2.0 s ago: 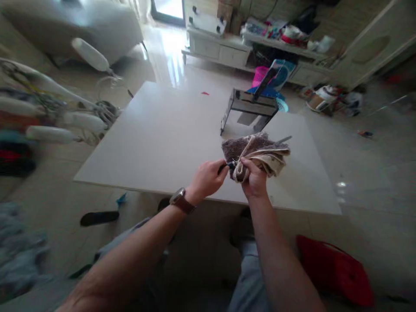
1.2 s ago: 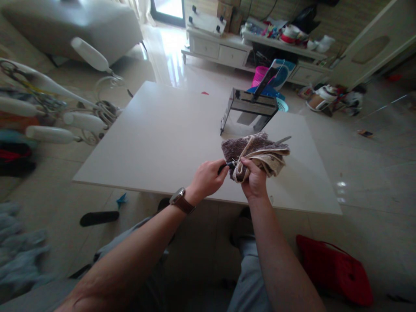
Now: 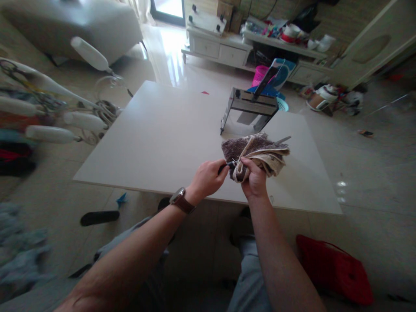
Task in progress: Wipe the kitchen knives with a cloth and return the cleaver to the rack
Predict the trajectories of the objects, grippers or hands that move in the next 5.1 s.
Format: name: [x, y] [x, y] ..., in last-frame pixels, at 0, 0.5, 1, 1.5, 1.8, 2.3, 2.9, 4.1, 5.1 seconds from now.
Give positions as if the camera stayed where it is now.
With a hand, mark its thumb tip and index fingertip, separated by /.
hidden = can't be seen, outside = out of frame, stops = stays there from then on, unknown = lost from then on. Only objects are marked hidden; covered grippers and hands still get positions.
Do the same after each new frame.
black-handled honing steel: [250, 155] [250, 155] [250, 155] [250, 155] [250, 157] [241, 160] [241, 160] [245, 161] [245, 161]
fluffy brown and beige cloth: [256, 153] [256, 153] [256, 154] [256, 154] [257, 154] [278, 156] [276, 157] [267, 157] [266, 157]
left hand: [229, 167]/[226, 174] [229, 167]/[226, 174] [229, 167]/[226, 174] [229, 167]/[227, 174] [227, 164]/[222, 174] [219, 161]/[213, 170] [218, 160]/[211, 172] [224, 163]/[217, 173] [225, 164]/[218, 174]
right hand: [241, 157]/[248, 157] [242, 157]/[248, 157] [241, 157]/[248, 158] [241, 157]/[250, 160] [242, 156]/[250, 159] [266, 152]/[271, 155] [264, 154]/[269, 155] [256, 155]/[261, 157] [254, 155]/[259, 157]

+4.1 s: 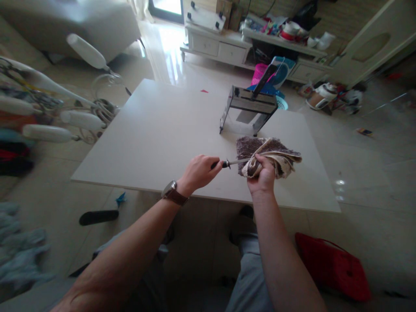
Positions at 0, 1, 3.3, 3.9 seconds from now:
fluffy brown and beige cloth: [266, 156] [265, 156] [289, 157] [279, 156]
left hand: [223, 162]/[217, 172] [224, 163]/[218, 173] [216, 155]/[207, 168] [224, 164]/[218, 169]
right hand: [256, 154]/[260, 155] [254, 154]/[258, 156] [278, 152]/[281, 156] [269, 151]/[272, 155]

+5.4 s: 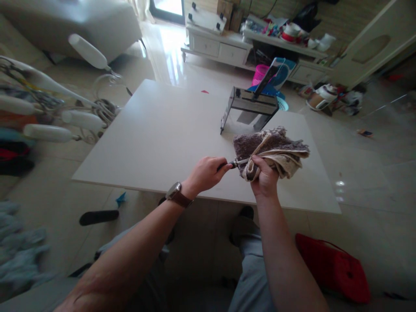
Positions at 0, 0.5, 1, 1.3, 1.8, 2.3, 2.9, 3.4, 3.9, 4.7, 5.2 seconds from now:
black-handled honing steel: [249, 159] [252, 152] [252, 157] [251, 154] [256, 157] [251, 152] [251, 158] [243, 160] [236, 161] [253, 159] [244, 161]
fluffy brown and beige cloth: [270, 153] [254, 150] [268, 153] [255, 152] [266, 153] [254, 150] [264, 151] [274, 152] [294, 159] [262, 155] [296, 158]
left hand: [231, 165]/[225, 173] [231, 165]/[224, 178] [235, 166]/[226, 177] [234, 167]/[224, 176] [235, 168]/[226, 176] [235, 164]/[228, 179] [236, 166]/[231, 182] [224, 168]/[219, 176] [211, 164]/[210, 164] [231, 169]/[226, 170] [220, 162]/[217, 166]
right hand: [251, 155]/[263, 159] [239, 158]/[245, 158] [251, 154]/[260, 158] [241, 158]/[250, 161] [248, 155]/[257, 158] [239, 159]/[243, 159] [247, 156]/[256, 159] [256, 153]/[266, 156] [279, 154]/[284, 158] [246, 155]/[253, 156] [283, 154]/[288, 156]

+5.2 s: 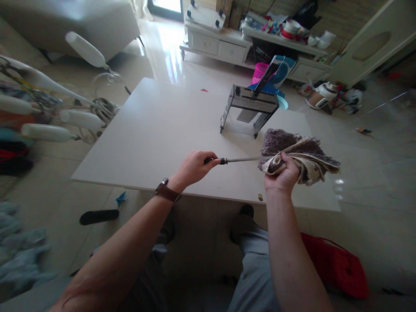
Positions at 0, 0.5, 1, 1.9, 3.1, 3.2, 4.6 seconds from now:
black-handled honing steel: [243, 159] [248, 158] [250, 158] [245, 160] [240, 158] [242, 158] [200, 124]
fluffy brown and beige cloth: [296, 156] [273, 151] [269, 153] [283, 155] [292, 153] [290, 152] [257, 149]
left hand: [219, 160]/[217, 165] [227, 162]/[219, 173] [227, 164]/[221, 171] [221, 167]/[217, 167] [213, 159]/[210, 167] [216, 160]/[212, 169] [219, 143]/[215, 153]
right hand: [282, 153]/[287, 155] [258, 152]/[265, 154] [253, 152]/[261, 155] [273, 150]/[276, 155] [282, 149]/[285, 154] [278, 149]/[282, 153] [252, 154]/[257, 152]

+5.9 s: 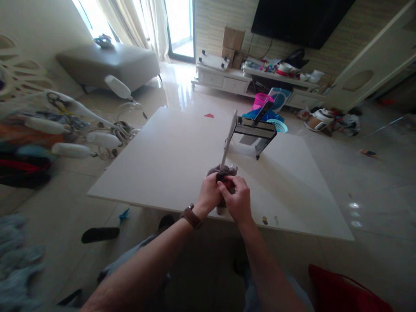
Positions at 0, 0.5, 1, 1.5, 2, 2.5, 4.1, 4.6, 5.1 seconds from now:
black-handled honing steel: [226, 153] [258, 152] [289, 155] [216, 167] [206, 169] [205, 175] [213, 168] stops
fluffy brown and beige cloth: [222, 180] [230, 188] [222, 179] [208, 158] [203, 157] hidden [199, 159] [219, 170] [212, 164]
left hand: [229, 181]/[229, 184] [240, 189]/[228, 178] [216, 169]/[218, 167] [188, 152]/[198, 146] [186, 149]/[201, 147] unknown
right hand: [220, 182]/[222, 182] [237, 175]/[238, 180] [260, 176]/[254, 178] [222, 188]/[223, 188] [215, 191]/[216, 199] [213, 193]/[218, 195] [226, 187]/[226, 187] [229, 185]/[233, 187] [229, 184]/[229, 185]

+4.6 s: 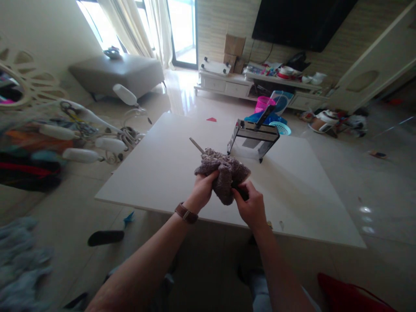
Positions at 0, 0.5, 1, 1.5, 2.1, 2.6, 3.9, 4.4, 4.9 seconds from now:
black-handled honing steel: [220, 167] [217, 169] [221, 165] [218, 169] [221, 166] [223, 170] [217, 171] [216, 176] [216, 172]
fluffy brown and beige cloth: [222, 173] [216, 168] [225, 173] [217, 167] [223, 172] [226, 176] [216, 168] [193, 157] [215, 168]
left hand: [222, 168]/[219, 164] [212, 163]/[210, 158] [226, 172]/[223, 165] [214, 166]/[211, 160] [222, 172]/[217, 166] [226, 176]/[223, 170] [213, 164]/[210, 159] [188, 150]/[192, 148] [211, 164]/[210, 161]

